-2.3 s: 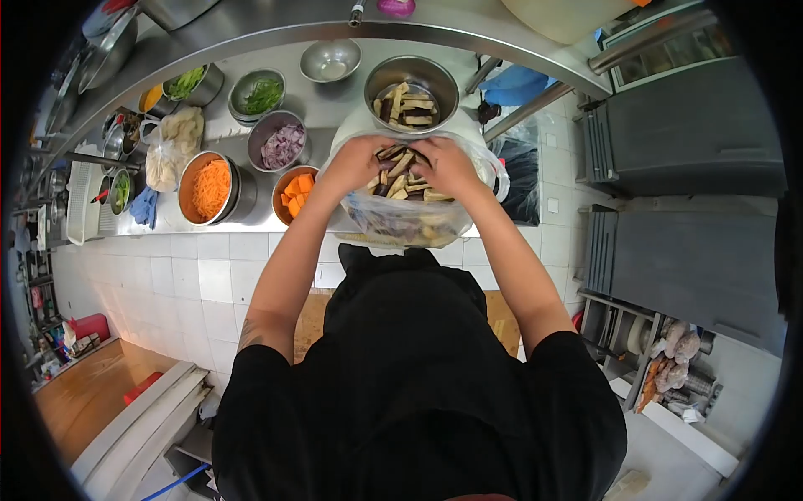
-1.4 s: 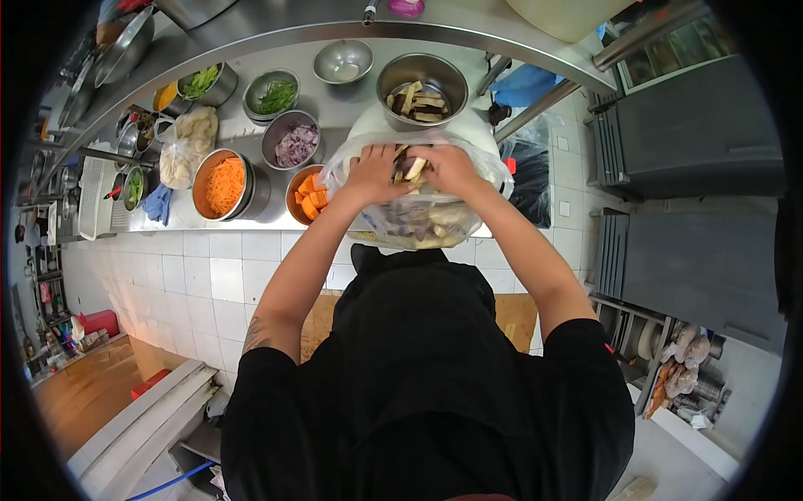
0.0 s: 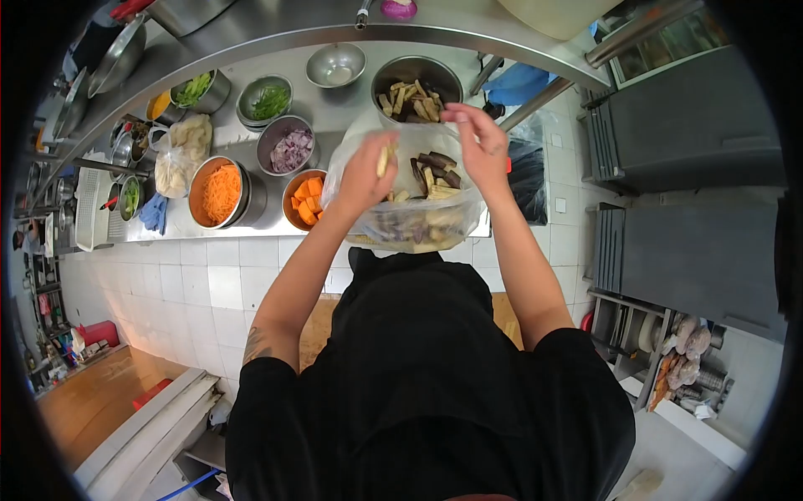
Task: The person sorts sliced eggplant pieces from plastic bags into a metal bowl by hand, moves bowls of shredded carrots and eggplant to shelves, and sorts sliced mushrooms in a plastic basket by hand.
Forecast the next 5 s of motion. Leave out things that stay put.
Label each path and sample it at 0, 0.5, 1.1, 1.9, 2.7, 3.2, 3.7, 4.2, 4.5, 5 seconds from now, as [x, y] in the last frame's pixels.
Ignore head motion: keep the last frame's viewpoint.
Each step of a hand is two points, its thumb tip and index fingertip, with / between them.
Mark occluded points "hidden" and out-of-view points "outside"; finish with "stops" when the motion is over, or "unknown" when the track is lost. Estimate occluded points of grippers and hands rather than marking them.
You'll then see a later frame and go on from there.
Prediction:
clear plastic bag: [404, 200] [404, 200] [404, 200] [404, 200] [424, 178] [414, 193] [408, 191] [414, 189] stops
handful of eggplant pieces: [384, 159] [375, 130] [394, 100] [408, 75] hidden hidden hidden hidden hidden hidden
handful of eggplant pieces: hidden hidden hidden hidden hidden hidden [420, 181] [446, 157] [451, 159] [422, 80]
left hand: [395, 159]/[398, 136] [367, 117]/[388, 101] [374, 93]/[385, 75] [389, 47]/[402, 56] [389, 195]/[400, 177] [383, 163]/[389, 149] [362, 196]/[362, 186] [424, 233]/[435, 220] [432, 245]/[449, 231] [408, 226]/[418, 216]
right hand: [450, 123]/[441, 116] [451, 174]/[438, 170] [449, 130]/[439, 119] [459, 112]/[453, 106] [470, 190]/[468, 178] [428, 189]/[424, 157] [427, 202]/[412, 170] [432, 152]/[434, 135] [435, 144]/[441, 130] [412, 76]/[416, 62]

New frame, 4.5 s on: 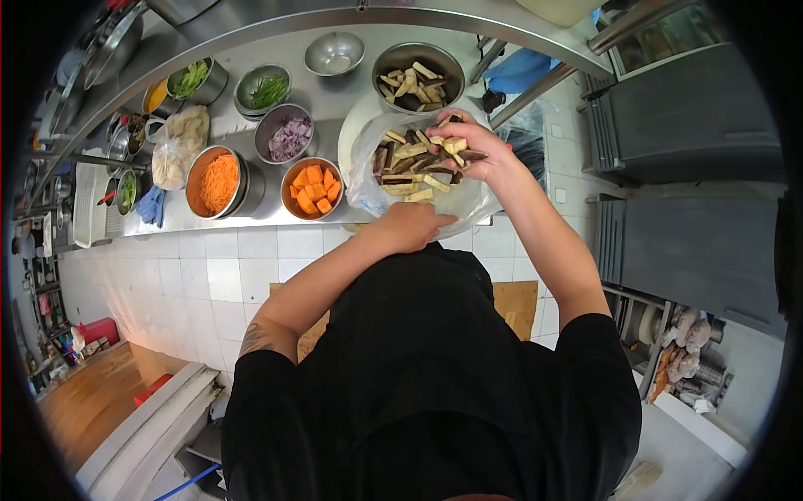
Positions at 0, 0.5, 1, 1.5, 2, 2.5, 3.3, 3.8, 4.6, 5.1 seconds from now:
clear plastic bag: [418, 175] [418, 173] [407, 179] [395, 169] [399, 169] [413, 160] [408, 162] stops
handful of eggplant pieces: [453, 144] [422, 66] hidden hidden hidden hidden hidden hidden hidden hidden
handful of eggplant pieces: hidden hidden hidden [391, 157] [423, 140] [445, 66] [438, 55] [436, 62] [425, 79] hidden
small bunch of eggplant pieces: hidden hidden hidden hidden hidden hidden hidden hidden [378, 109] [364, 139]
left hand: [434, 231]/[450, 218] [409, 212]/[419, 202] [365, 213]/[357, 201] [370, 187]/[364, 141] [365, 178]/[367, 147] [368, 145]/[378, 132] [369, 143]/[376, 124] [407, 68]/[410, 76] [368, 112]/[367, 115] [361, 133]/[361, 130]
right hand: [437, 130]/[443, 116] [413, 62]/[416, 48] [399, 187]/[378, 153] [410, 178]/[379, 157] [429, 160]/[403, 136] [447, 71]/[428, 51] [441, 41]/[422, 33] [445, 53]/[421, 37] [432, 81]/[432, 63] [527, 150]/[522, 142]

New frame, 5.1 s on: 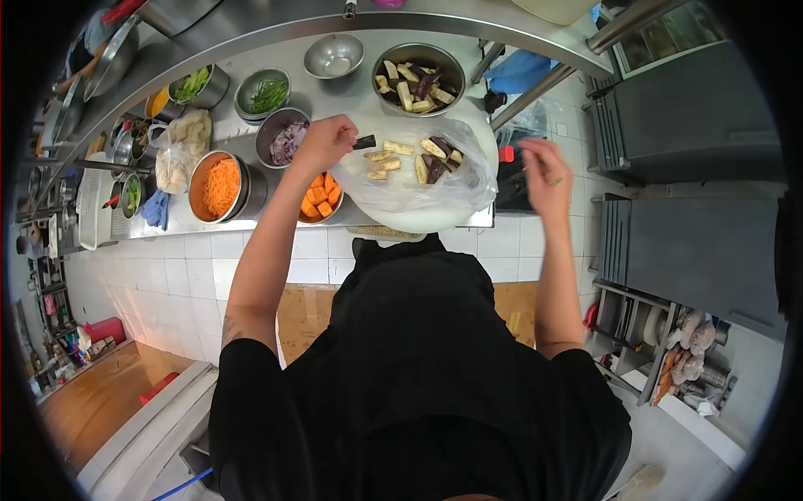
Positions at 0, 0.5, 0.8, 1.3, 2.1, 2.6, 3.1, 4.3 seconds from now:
small bunch of eggplant pieces: [363, 143] [365, 129] [356, 128] [351, 139] [345, 156] [380, 103] [403, 78] hidden
small bunch of eggplant pieces: hidden hidden hidden [382, 161] [395, 145] [443, 78] [419, 73] hidden
left hand: [359, 137]/[360, 134] [359, 137]/[363, 122] [347, 117]/[358, 105] [362, 197]/[361, 192] [358, 162]/[362, 154] [394, 107]/[398, 111] [413, 65]/[416, 83] [424, 164]/[424, 162]
right hand: [526, 153]/[521, 144] [399, 150]/[392, 138] [405, 149]/[399, 135] [393, 173]/[381, 159] [389, 154]/[385, 141] [438, 70]/[430, 62] [421, 76]/[413, 56] [463, 174]/[448, 171]

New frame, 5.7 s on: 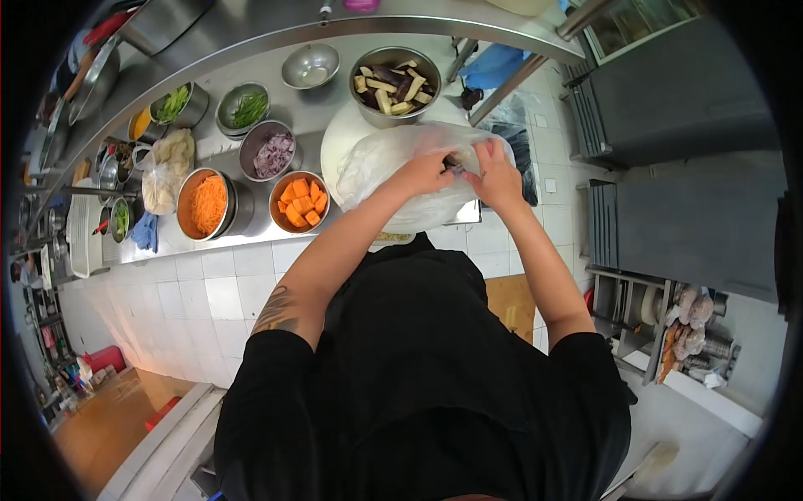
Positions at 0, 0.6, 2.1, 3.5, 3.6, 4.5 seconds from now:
eggplant strip: hidden [455, 169] [410, 158] [471, 162] [499, 154] hidden
eggplant strip: hidden hidden [445, 163] [492, 179] [512, 182] hidden
left hand: [454, 178]/[457, 155] [458, 183]/[462, 156] [405, 160]/[414, 151] [465, 165]/[474, 161] [486, 155]/[493, 151] [413, 192]/[427, 185]
right hand: [474, 170]/[473, 143] [469, 180]/[477, 160] [469, 178]/[462, 166] [500, 182]/[501, 163] [517, 186]/[518, 167] [453, 167]/[455, 154]

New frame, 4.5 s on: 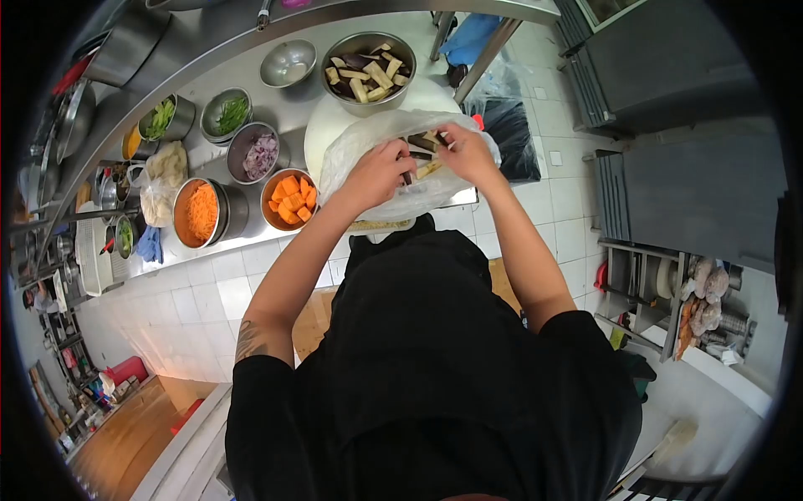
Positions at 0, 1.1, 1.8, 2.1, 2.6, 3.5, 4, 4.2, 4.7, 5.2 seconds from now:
handful of eggplant pieces: [422, 153] [401, 168] [383, 154] [375, 165] [362, 57] hidden hidden hidden hidden hidden
small bunch of eggplant pieces: hidden hidden hidden hidden hidden [401, 126] [417, 129] [404, 149] [407, 154] [430, 153]
small bunch of eggplant pieces: hidden hidden hidden hidden hidden [385, 164] [387, 165] [386, 165] [383, 176] [370, 172]
left hand: [398, 179]/[411, 170] [384, 179]/[403, 160] [367, 135]/[379, 135] [350, 143]/[371, 143] [369, 55]/[357, 45] [366, 169]/[374, 155] [376, 173]/[379, 157] [377, 175]/[384, 158] [373, 183]/[375, 171] [372, 184]/[365, 175]
right hand: [439, 148]/[439, 134] [427, 173]/[419, 152] [428, 165]/[419, 142] [430, 155]/[416, 127] [423, 115]/[409, 108] [396, 136]/[402, 121] [411, 140]/[408, 124] [406, 161]/[398, 145] [406, 164]/[407, 153] [427, 153]/[412, 145]

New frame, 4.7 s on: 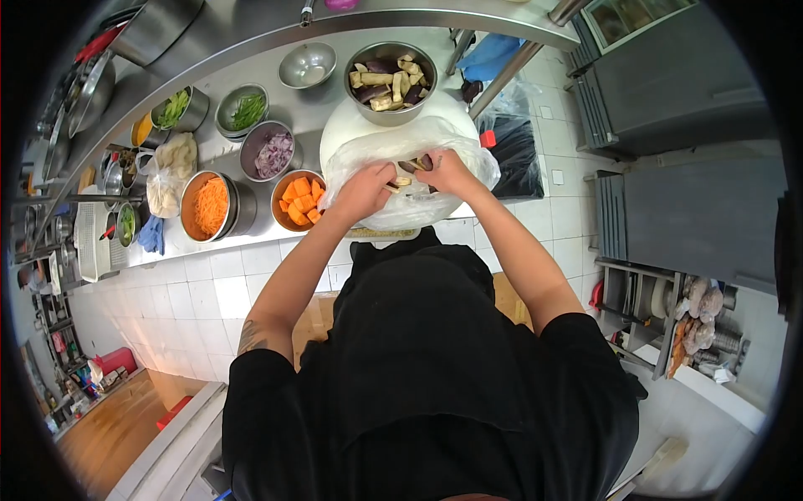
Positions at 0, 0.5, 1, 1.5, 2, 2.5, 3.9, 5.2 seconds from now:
clear plastic bag: [409, 173] [409, 173] [409, 173] [414, 173] [518, 173] [549, 143] hidden hidden
small bunch of eggplant pieces: [420, 164] [447, 165] [407, 65] hidden hidden hidden hidden hidden
small bunch of eggplant pieces: [397, 184] [387, 179] [374, 62] hidden hidden hidden hidden hidden
left hand: [386, 190]/[390, 178] [389, 190]/[382, 181] [380, 65]/[368, 51] [413, 181]/[396, 158] [490, 193]/[507, 167] [524, 162]/[519, 151] [369, 220]/[375, 208] [187, 225]/[182, 231]
right hand: [419, 174]/[421, 163] [444, 164]/[429, 156] [401, 61]/[412, 51] [423, 209]/[451, 136] [508, 176]/[511, 154] [553, 129]/[555, 123] [430, 120]/[442, 114] [401, 151]/[413, 149]

